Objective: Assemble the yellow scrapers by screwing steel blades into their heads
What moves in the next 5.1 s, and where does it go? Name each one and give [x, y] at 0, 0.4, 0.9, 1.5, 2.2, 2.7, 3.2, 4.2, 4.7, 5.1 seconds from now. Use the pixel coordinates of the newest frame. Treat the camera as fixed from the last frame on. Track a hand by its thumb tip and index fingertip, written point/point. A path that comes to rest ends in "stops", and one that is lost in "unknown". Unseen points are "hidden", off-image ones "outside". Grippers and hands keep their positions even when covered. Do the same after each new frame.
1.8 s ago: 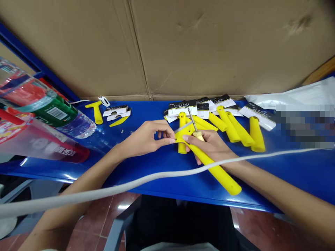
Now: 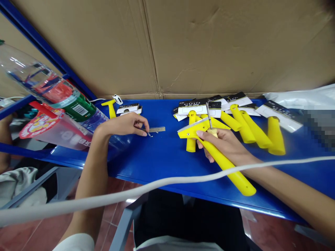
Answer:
yellow scraper: [216, 153] [216, 154] [215, 154] [215, 155] [220, 158] [220, 157] [223, 146] [230, 145] [230, 143] [234, 142]
black and yellow screwdriver: [212, 132] [212, 133] [212, 133] [210, 133] [213, 134] [214, 134] [225, 120] [231, 120] [231, 119] [238, 118]
left hand: [147, 135]/[147, 134] [134, 131]/[132, 128] [138, 131]/[134, 130] [155, 117]/[148, 119] [213, 136]/[198, 129] [212, 132]/[199, 123] [190, 108]/[193, 104] [201, 121]/[200, 122] [202, 120]/[196, 106] [253, 151]/[231, 115]
right hand: [192, 134]/[200, 146] [191, 134]/[200, 145] [190, 136]/[199, 146] [191, 137]/[199, 147] [192, 143]/[199, 150] [193, 140]/[200, 149] [206, 117]/[205, 131] [212, 111]/[200, 113] [211, 113]/[203, 114] [216, 114]/[213, 119]

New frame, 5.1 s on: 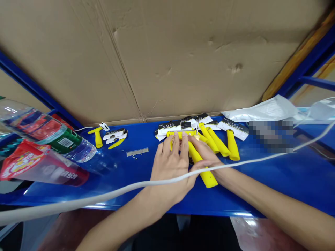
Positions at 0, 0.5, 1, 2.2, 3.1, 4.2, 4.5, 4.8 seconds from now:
yellow scraper: [196, 156] [203, 169] [198, 168] [161, 139] [159, 150] [158, 152] [158, 152] [155, 145]
black and yellow screwdriver: [196, 137] [197, 140] [200, 138] [201, 137] [204, 132] [207, 133] [206, 132] [206, 135]
left hand: [206, 162]/[192, 135] [222, 154]/[192, 136] [197, 144]/[190, 133] [169, 135]/[168, 119] [164, 148]/[170, 130] [164, 152]/[169, 134] [164, 151]/[168, 133] [160, 141]/[162, 125]
right hand: [181, 135]/[181, 139] [186, 139]/[188, 145] [185, 138]/[188, 142] [185, 127]/[188, 130] [183, 133]/[185, 136] [185, 138]/[188, 141] [185, 138]/[188, 140] [192, 128]/[189, 123]

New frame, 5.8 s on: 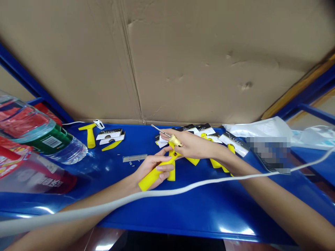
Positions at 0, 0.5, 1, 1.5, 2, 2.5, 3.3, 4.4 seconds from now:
yellow scraper: [161, 167] [160, 163] [148, 146] [145, 142] [146, 143] [147, 144] [148, 147] [159, 161]
black and yellow screwdriver: [175, 141] [193, 120] [188, 141] [191, 132] [186, 140] [180, 142] [182, 144] [182, 133]
left hand: [171, 158]/[174, 142] [169, 155]/[172, 140] [154, 137]/[152, 124] [151, 134]/[147, 123] [153, 135]/[150, 124] [154, 136]/[150, 124] [154, 145]/[158, 123] [168, 155]/[170, 134]
right hand: [170, 147]/[159, 132] [180, 131]/[175, 125] [183, 148]/[183, 149] [186, 139]/[185, 138] [185, 146]/[180, 146] [182, 145]/[182, 148] [180, 146]/[180, 148] [171, 136]/[173, 137]

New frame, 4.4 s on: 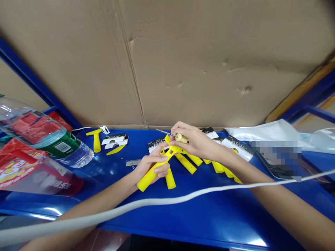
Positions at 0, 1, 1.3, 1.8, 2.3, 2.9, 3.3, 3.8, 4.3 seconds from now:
black and yellow screwdriver: [181, 138] [182, 138] [183, 137] [185, 131] [199, 120] [196, 123] [192, 126] [188, 127] [178, 125]
left hand: [168, 159]/[171, 139] [172, 161]/[175, 143] [172, 162]/[176, 145] [170, 159]/[171, 140] [167, 154]/[167, 138] [169, 157]/[169, 138] [169, 158]/[170, 139] [169, 157]/[169, 140] [168, 155]/[167, 140]
right hand: [171, 141]/[172, 142] [169, 148]/[174, 145] [170, 150]/[177, 145] [176, 138]/[177, 135] [191, 129]/[194, 117] [187, 133]/[191, 123] [185, 135]/[189, 126] [185, 136]/[181, 124] [173, 136]/[169, 120]

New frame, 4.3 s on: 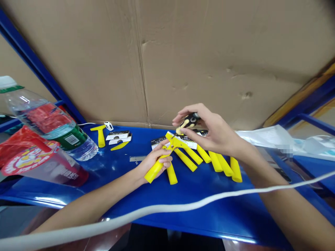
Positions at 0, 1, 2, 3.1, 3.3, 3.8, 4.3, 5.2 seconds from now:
yellow scraper: [162, 159] [156, 151] [155, 151] [156, 151] stops
black and yellow screwdriver: [186, 123] [177, 114] [179, 113] [181, 112] [180, 112] [178, 113] [178, 113] [173, 113]
left hand: [172, 152]/[170, 138] [165, 143]/[162, 133] [164, 142]/[162, 129] [164, 142]/[162, 130] [165, 143]/[163, 130] [165, 144]/[164, 131] stops
right hand: [180, 132]/[178, 118] [171, 118]/[172, 107] [170, 120]/[173, 105] [171, 118]/[175, 104] [171, 119]/[176, 105] [171, 120]/[173, 106] [172, 121]/[173, 106] [170, 122]/[164, 101]

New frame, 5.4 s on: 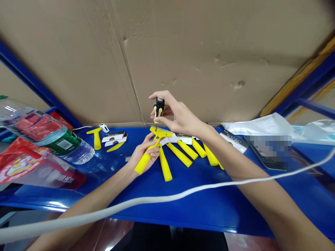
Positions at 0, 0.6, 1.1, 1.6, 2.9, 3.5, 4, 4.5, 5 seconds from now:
yellow scraper: [149, 151] [143, 161] [99, 199] [96, 205] [121, 168] [120, 169] [120, 168] [121, 169] [135, 160]
black and yellow screwdriver: [158, 111] [150, 115] [129, 139] [130, 146] [145, 126] [144, 127] [145, 128] [146, 128] [158, 115]
left hand: [157, 142]/[156, 130] [149, 150]/[146, 139] [104, 183]/[96, 174] [97, 188]/[89, 178] [123, 155]/[120, 149] [122, 155]/[120, 148] [123, 155]/[120, 147] [124, 156]/[123, 145] [141, 149]/[137, 138]
right hand: [156, 121]/[150, 99] [147, 127]/[142, 103] [127, 144]/[127, 137] [131, 148]/[127, 145] [146, 128]/[142, 124] [146, 130]/[142, 126] [147, 131]/[142, 127] [149, 130]/[143, 127] [153, 117]/[153, 107]

